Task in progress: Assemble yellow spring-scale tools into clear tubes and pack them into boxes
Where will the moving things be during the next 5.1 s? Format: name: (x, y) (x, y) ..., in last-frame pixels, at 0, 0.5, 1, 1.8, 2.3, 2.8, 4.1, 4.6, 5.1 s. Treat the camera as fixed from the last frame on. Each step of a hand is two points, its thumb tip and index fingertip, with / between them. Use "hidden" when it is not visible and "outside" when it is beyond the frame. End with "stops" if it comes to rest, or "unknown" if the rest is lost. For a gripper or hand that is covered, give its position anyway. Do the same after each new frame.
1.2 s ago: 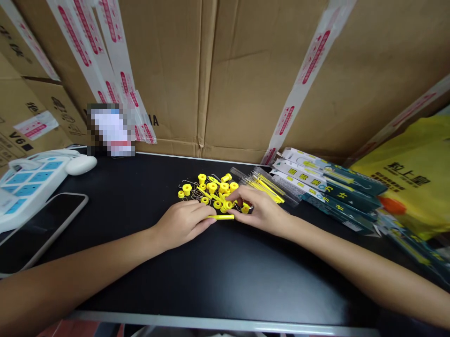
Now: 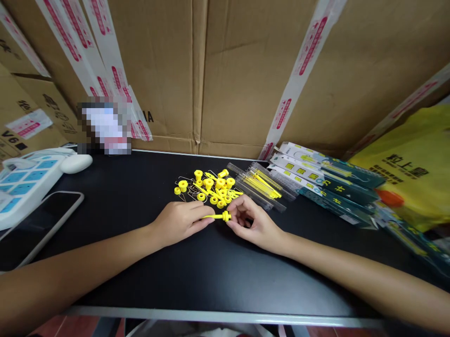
yellow spring-scale rod: (214, 216) (217, 223) (215, 222) (208, 215) (205, 207) (205, 207) (211, 219) (208, 219) (205, 220)
yellow ring cap: (226, 216) (216, 223) (214, 221) hidden hidden hidden hidden hidden hidden
left hand: (210, 219)/(211, 219) (212, 231)/(216, 215) (214, 229)/(215, 218) (196, 215)/(205, 212) (195, 208)/(205, 209) (195, 208)/(207, 208) (209, 219)/(207, 223) (214, 222)/(213, 224) (210, 221)/(212, 225)
right hand: (227, 223)/(230, 214) (224, 230)/(222, 225) (224, 227)/(221, 225) (247, 194)/(244, 194) (235, 206)/(241, 203) (234, 200)/(239, 199) (224, 219)/(226, 216) (224, 220)/(225, 222) (223, 218)/(227, 220)

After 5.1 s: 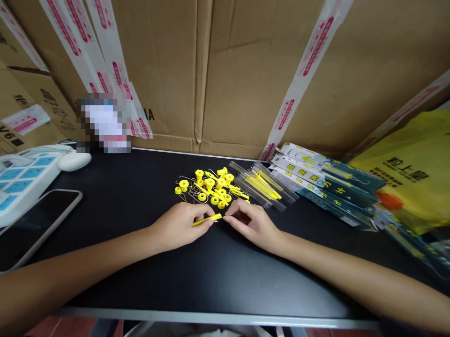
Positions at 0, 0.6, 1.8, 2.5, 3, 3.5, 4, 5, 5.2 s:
yellow spring-scale rod: (206, 220) (214, 223) (215, 218) (215, 221) (218, 219) (216, 218) (216, 220) (217, 217) (217, 215)
left hand: (212, 222)/(213, 225) (219, 227)/(215, 236) (216, 220)/(214, 231) (214, 225)/(207, 231) (217, 221)/(217, 232) (220, 218)/(214, 232) (223, 220)/(219, 235) (218, 218)/(220, 231) (221, 217)/(217, 229)

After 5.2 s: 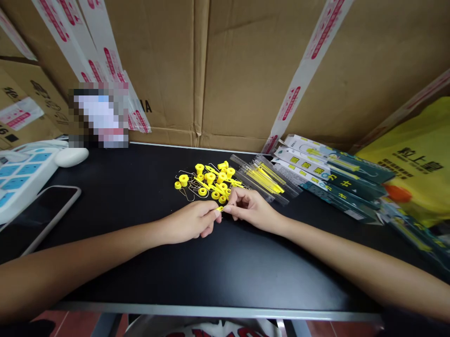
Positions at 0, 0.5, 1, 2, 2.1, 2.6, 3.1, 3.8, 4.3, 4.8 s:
yellow spring-scale rod: (218, 210) (218, 213) (218, 214) (217, 213) (217, 213) (218, 216) (220, 218) (214, 218) (213, 206) (215, 186)
left hand: (221, 212)/(218, 225) (223, 215)/(217, 228) (223, 215)/(219, 229) (220, 213)/(221, 227) (221, 215)/(216, 229) (221, 218)/(225, 209) (223, 221)/(230, 207) (221, 225)/(230, 198) (210, 191)/(213, 182) (203, 177)/(203, 168)
right hand: (223, 213)/(234, 211) (225, 217)/(230, 218) (226, 216)/(234, 218) (220, 212)/(230, 214) (221, 212)/(230, 216) (228, 217)/(234, 225) (229, 221)/(230, 225) (225, 222)/(224, 216) (228, 210)/(233, 212) (226, 209)/(223, 210)

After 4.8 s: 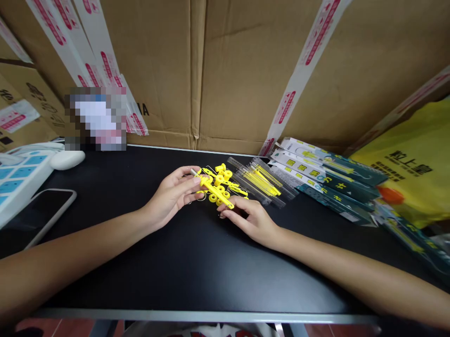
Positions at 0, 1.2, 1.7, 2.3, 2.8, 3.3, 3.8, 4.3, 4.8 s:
yellow spring-scale rod: (212, 189) (200, 193) (202, 191) (209, 193) (211, 200) (216, 203) (214, 200) (198, 180) (206, 188)
yellow ring cap: (205, 182) (212, 208) (211, 209) (200, 214) (201, 219) (200, 223) hidden hidden hidden
metal wire hook: (225, 213) (220, 219) (217, 222) hidden hidden hidden hidden hidden hidden
clear plastic tube: hidden hidden hidden (246, 170) (247, 167) (259, 162) (258, 162) (257, 162) (264, 165)
left hand: (201, 180)/(200, 171) (202, 180)/(205, 175) (215, 194)/(219, 185) (213, 198)/(219, 191) (216, 203)/(223, 198) (215, 210)/(220, 205) (213, 206)/(218, 201) (198, 182)/(202, 178) (204, 190)/(209, 186)
right hand: (223, 213)/(220, 214) (221, 222)/(229, 229) (218, 233)/(227, 237) (251, 175)/(255, 169) (254, 172)/(257, 170) (261, 165)/(262, 160) (258, 169)/(254, 162) (265, 162)/(270, 163) (280, 151)/(276, 156)

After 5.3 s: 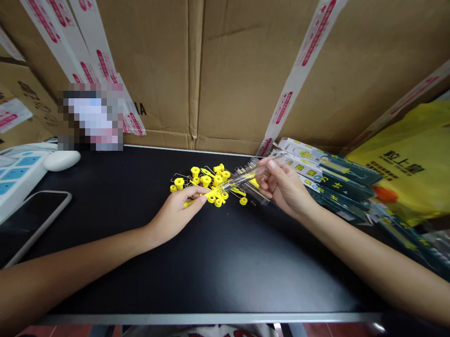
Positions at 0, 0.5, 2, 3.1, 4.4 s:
yellow spring-scale rod: (207, 196) (210, 199) (205, 188) (207, 203) (189, 214)
left hand: (208, 196)/(212, 194) (208, 199)/(211, 198) (204, 194)/(210, 180) (212, 206)/(216, 204) (210, 189)/(207, 196)
right hand: (267, 162)/(260, 165) (260, 168)/(253, 171) (257, 173)/(261, 168) (232, 207)/(227, 205) (228, 202)/(232, 205)

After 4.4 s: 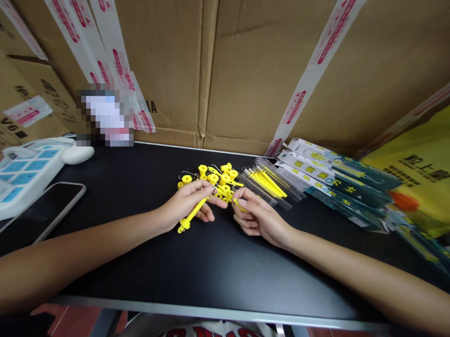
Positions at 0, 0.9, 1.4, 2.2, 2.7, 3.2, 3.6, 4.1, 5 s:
yellow spring-scale rod: (195, 211) (202, 225) (200, 226) (193, 235) (188, 242) (188, 242) (188, 242) hidden hidden
yellow ring cap: (185, 224) (188, 237) (186, 238) (185, 243) (185, 246) (185, 246) (184, 247) hidden hidden
short yellow plastic stick: (239, 205) (236, 214) (236, 216) (235, 219) stops
left hand: (217, 187)/(214, 194) (230, 206)/(221, 214) (227, 205)/(219, 212) (225, 212)/(219, 216) stops
right hand: (235, 200)/(239, 204) (233, 206)/(231, 208) (231, 209)/(233, 211) (230, 211)/(234, 216) stops

